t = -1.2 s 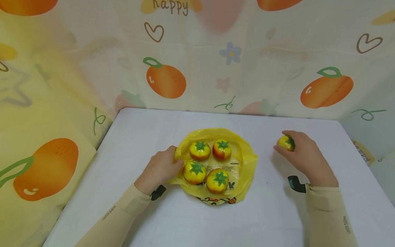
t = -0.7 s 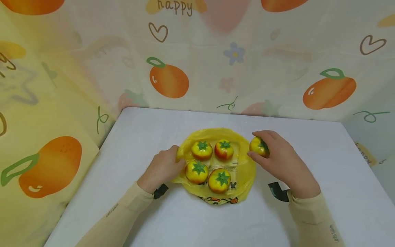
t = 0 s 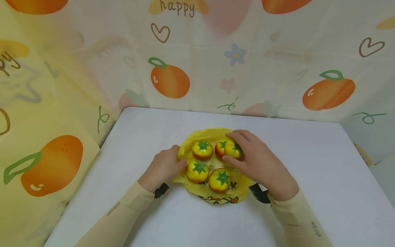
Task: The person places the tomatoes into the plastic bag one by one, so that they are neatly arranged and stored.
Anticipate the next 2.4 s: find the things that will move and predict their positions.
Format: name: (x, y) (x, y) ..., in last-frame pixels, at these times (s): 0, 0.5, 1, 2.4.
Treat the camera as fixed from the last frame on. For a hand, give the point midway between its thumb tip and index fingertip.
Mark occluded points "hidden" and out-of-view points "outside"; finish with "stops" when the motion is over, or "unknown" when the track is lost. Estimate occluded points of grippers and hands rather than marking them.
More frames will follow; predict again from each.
yellow tomato with green leaf top: (233, 149) (233, 155) (235, 158) (236, 159)
right hand: (221, 148) (221, 155) (223, 156) (226, 158)

